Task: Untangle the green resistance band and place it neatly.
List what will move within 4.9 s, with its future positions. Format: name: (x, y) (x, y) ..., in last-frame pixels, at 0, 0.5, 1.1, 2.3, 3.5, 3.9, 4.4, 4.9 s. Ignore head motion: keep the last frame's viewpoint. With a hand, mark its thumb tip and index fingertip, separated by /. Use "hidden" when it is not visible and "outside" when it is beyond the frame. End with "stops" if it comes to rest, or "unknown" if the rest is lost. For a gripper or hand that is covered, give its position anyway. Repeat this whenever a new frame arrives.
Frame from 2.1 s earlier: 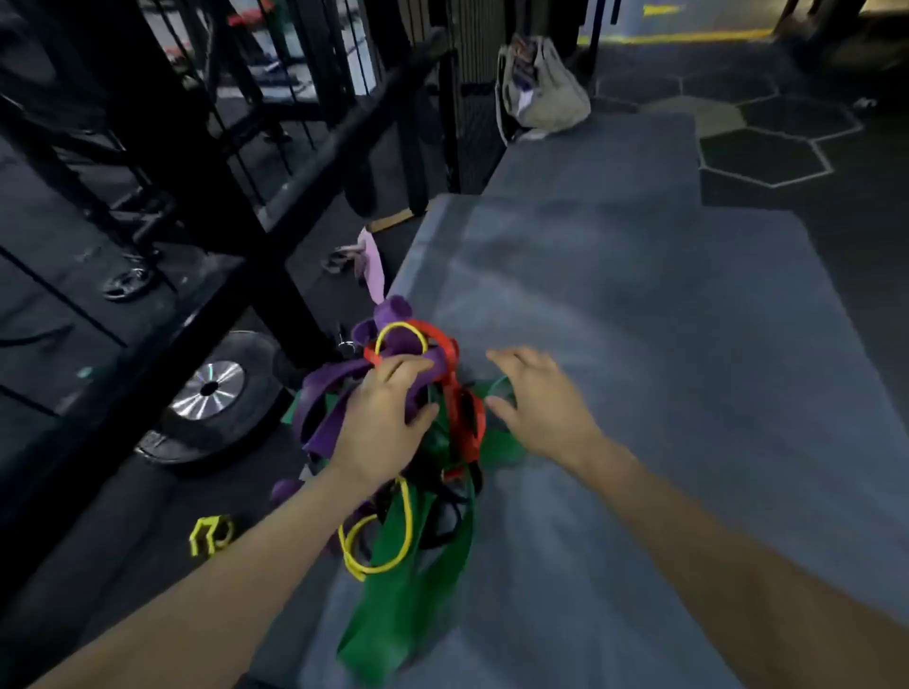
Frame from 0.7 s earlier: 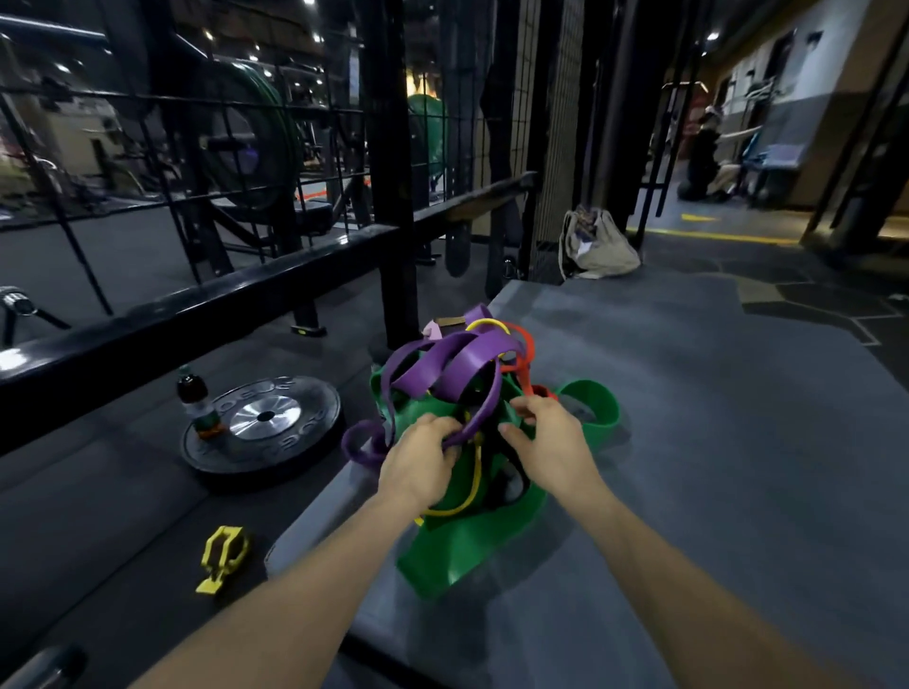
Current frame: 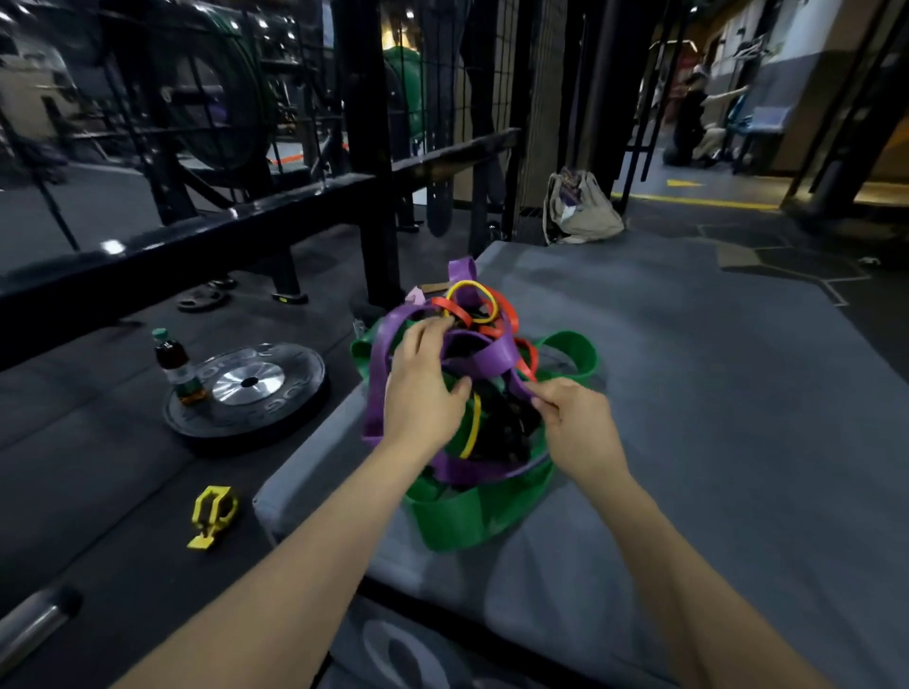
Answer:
green resistance band: (476, 504) (476, 504) (476, 504) (476, 504) (476, 504) (476, 504) (476, 504) (453, 455)
purple resistance band: (469, 369) (457, 373) (448, 383) (381, 397) (411, 377) (461, 343) (511, 339) (444, 317)
left hand: (466, 377)/(455, 324) (468, 394)/(453, 392) (473, 439)/(469, 434) (369, 350)/(374, 362) (411, 386)/(403, 412) (438, 309)/(423, 294) (500, 430)/(482, 310) (356, 295)/(382, 272)
right hand: (540, 399)/(522, 382) (506, 365)/(501, 375) (462, 380)/(499, 408) (419, 449)/(435, 434) (407, 418)/(427, 394) (481, 380)/(488, 358) (534, 344)/(552, 337) (514, 350)/(538, 326)

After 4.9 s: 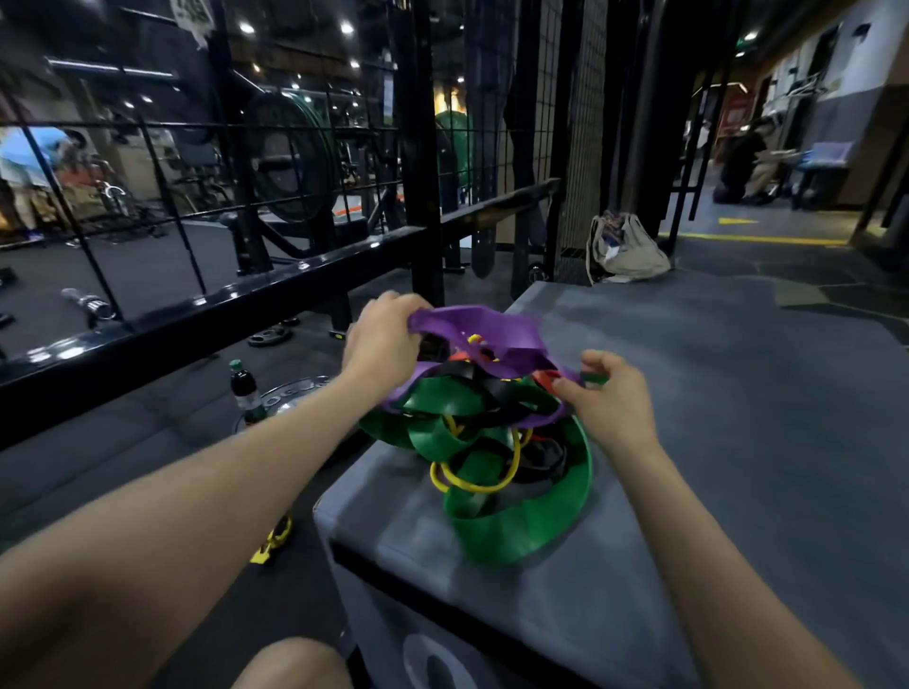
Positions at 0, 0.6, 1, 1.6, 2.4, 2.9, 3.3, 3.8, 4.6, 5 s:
green resistance band: (490, 476) (516, 501) (516, 501) (496, 492) (499, 465) (489, 300) (500, 351) (488, 406) (497, 422) (503, 426)
purple resistance band: (483, 348) (561, 364) (533, 408) (523, 392) (535, 425) (585, 444) (585, 444) (585, 444) (590, 443) (592, 450)
black resistance band: (525, 448) (525, 448) (525, 448) (516, 404) (507, 361) (539, 69) (459, 276) stops
left hand: (408, 329)/(431, 310) (541, 327)/(561, 313) (531, 376)/(541, 349) (442, 443)/(430, 372) (476, 336)/(469, 329) (490, 141)/(480, 144) (495, 234)/(483, 241) (464, 313)/(464, 312) (445, 373)/(443, 377) (456, 402)/(453, 399)
right hand: (546, 379)/(570, 358) (605, 374)/(608, 353) (531, 405)/(543, 392) (582, 387)/(580, 364) (537, 382)/(545, 367) (609, 155)/(605, 162) (593, 247)/(597, 241) (574, 386)/(584, 372) (577, 457)/(606, 455) (585, 438)/(605, 459)

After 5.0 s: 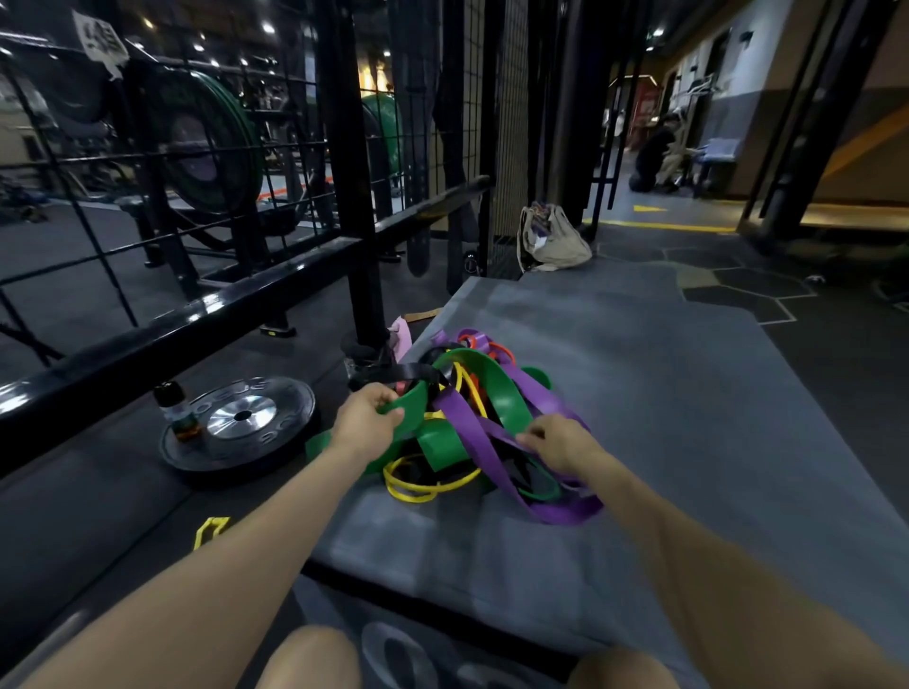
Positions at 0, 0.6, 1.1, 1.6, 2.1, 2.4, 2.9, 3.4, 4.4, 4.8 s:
green resistance band: (443, 429) (458, 420) (473, 451) (478, 469) (472, 433) (466, 437) (441, 555) stops
purple resistance band: (518, 448) (548, 390) (550, 402) (551, 410) (560, 390) (541, 366) (542, 414) (547, 417) (531, 391) (555, 404)
thin yellow resistance band: (433, 462) (433, 462) (433, 462) (488, 441) (485, 438) (470, 421) (474, 449) (493, 455) (444, 412) (487, 420)
black resistance band: (405, 375) (405, 375) (380, 385) (334, 507) stops
left hand: (399, 410)/(396, 408) (376, 375)/(369, 374) (391, 413)/(380, 408) (495, 424)/(480, 414) (466, 355)/(453, 366) (452, 316)/(439, 334) (464, 456)/(443, 454) (519, 501)/(498, 485) (440, 314)/(438, 316) (488, 283)/(505, 287)
right hand: (514, 433)/(532, 449) (562, 366)/(557, 364) (578, 395)/(578, 398) (572, 410)/(567, 410) (587, 375)/(587, 369) (564, 353)/(565, 346) (579, 402)/(572, 394) (584, 413)/(580, 408) (564, 376)/(559, 366) (584, 386)/(582, 376)

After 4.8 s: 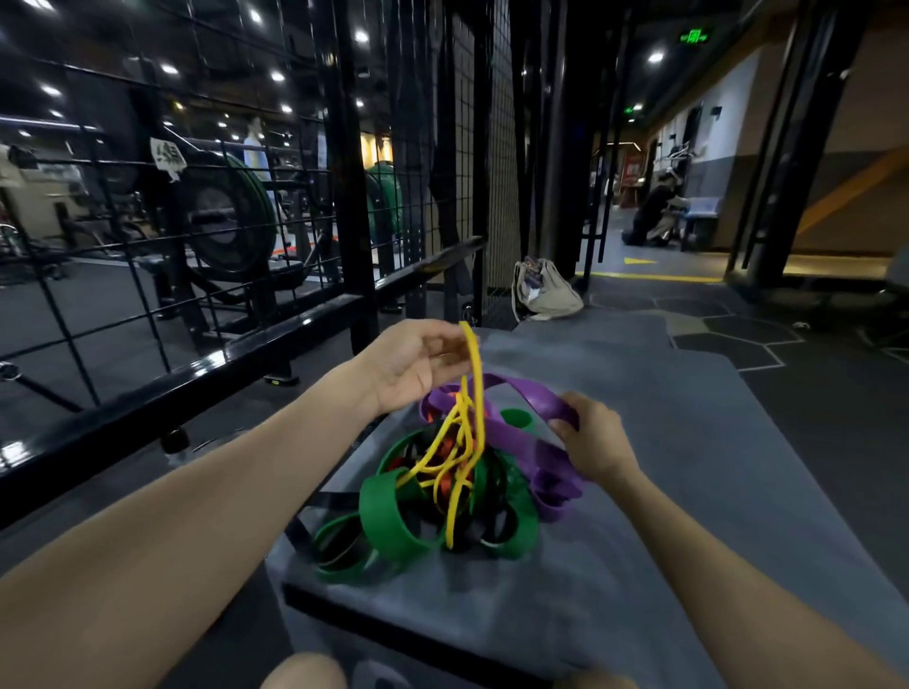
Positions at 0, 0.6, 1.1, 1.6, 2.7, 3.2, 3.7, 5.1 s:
green resistance band: (398, 514) (398, 514) (398, 514) (398, 514) (398, 514) (419, 486) (419, 370) (436, 270)
purple resistance band: (528, 438) (547, 446) (542, 461) (559, 442) (525, 515) (525, 509) (555, 449) (539, 472)
thin yellow resistance band: (454, 440) (487, 512) (485, 538) (488, 513) (465, 511) (469, 478) (506, 424) (512, 476)
left hand: (463, 333)/(477, 336) (500, 463)/(481, 419) (484, 521)/(478, 481) (499, 471)/(457, 456) (456, 484)/(431, 426) (433, 433)/(417, 443) (328, 327)/(347, 353) (410, 271)/(404, 302)
right hand: (555, 422)/(553, 414) (569, 411)/(561, 388) (613, 406)/(591, 388) (642, 374)/(610, 357) (498, 552)/(498, 486) (516, 484)/(531, 486) (628, 393)/(630, 378) (553, 300)/(560, 302)

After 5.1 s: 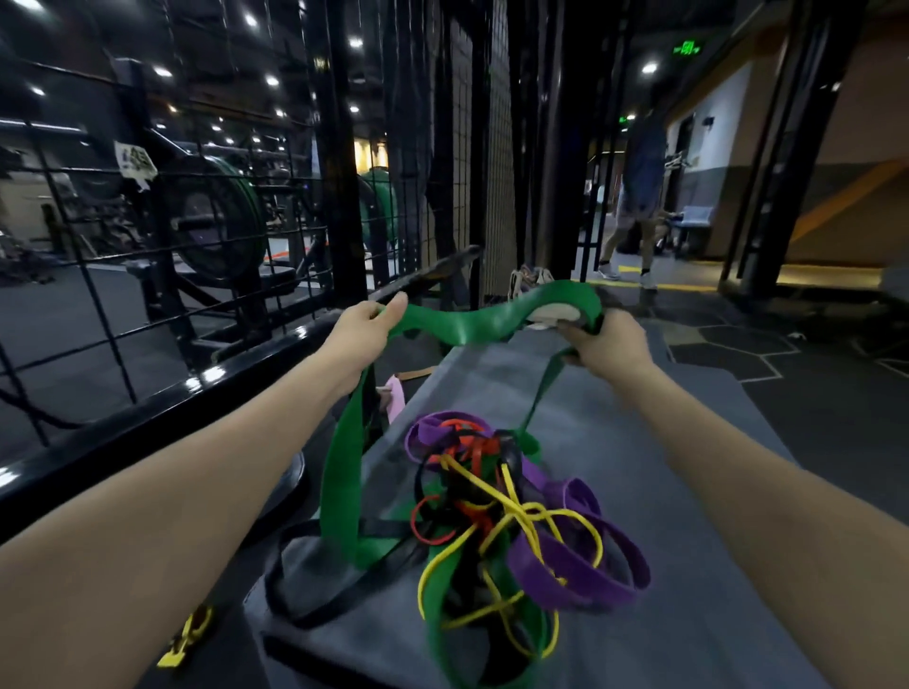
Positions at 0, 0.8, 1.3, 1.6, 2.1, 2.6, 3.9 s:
green resistance band: (447, 330) (516, 393) (491, 394) (440, 404) (411, 414) (430, 304) (462, 474)
left hand: (406, 291)/(399, 324) (507, 356)/(498, 356) (471, 376)/(470, 370) (424, 364)/(427, 365) (419, 398)/(419, 411) (440, 325)/(427, 343) (470, 400)/(473, 408)
right hand: (562, 322)/(568, 324) (521, 342)/(534, 332) (496, 354)/(488, 339) (537, 446)/(530, 444) (552, 379)/(529, 376) (589, 244)/(576, 246) (486, 440)/(484, 432)

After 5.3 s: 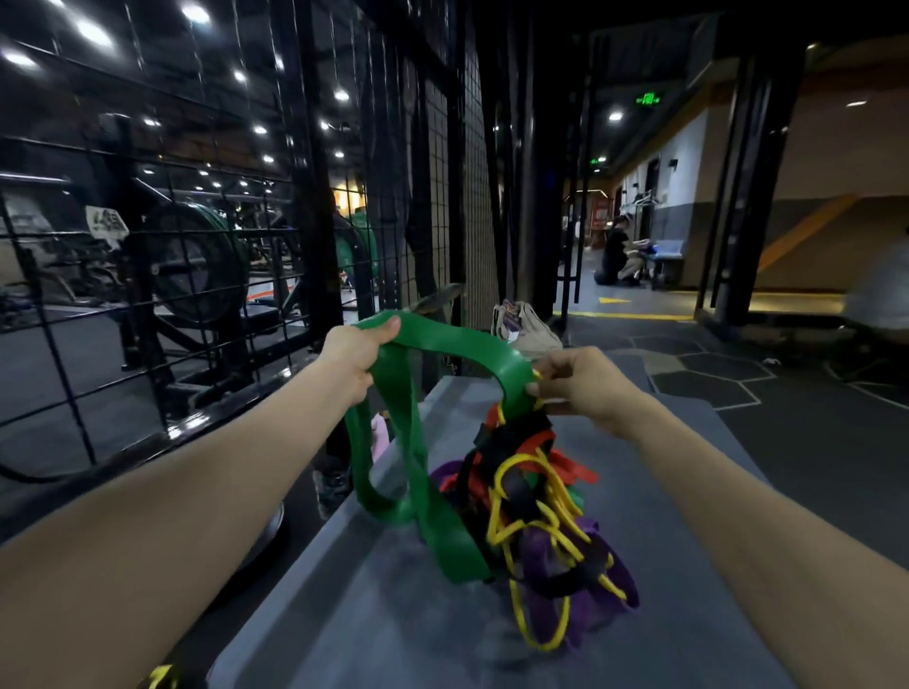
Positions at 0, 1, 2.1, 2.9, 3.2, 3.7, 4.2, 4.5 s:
green resistance band: (419, 398) (454, 414) (473, 428) (426, 447) (416, 468) (458, 419) (494, 393) (448, 449)
left hand: (404, 322)/(393, 333) (438, 311)/(437, 316) (504, 439)/(481, 398) (445, 369)/(433, 366) (439, 377)/(423, 386) (510, 378)/(442, 355) (472, 430)/(446, 414) (484, 377)/(466, 359)
right hand: (529, 394)/(531, 388) (492, 459)/(502, 464) (505, 340)/(512, 350) (504, 451)/(513, 470) (522, 347)/(532, 377) (525, 297)/(529, 333) (611, 254)/(602, 275) (562, 366)/(570, 384)

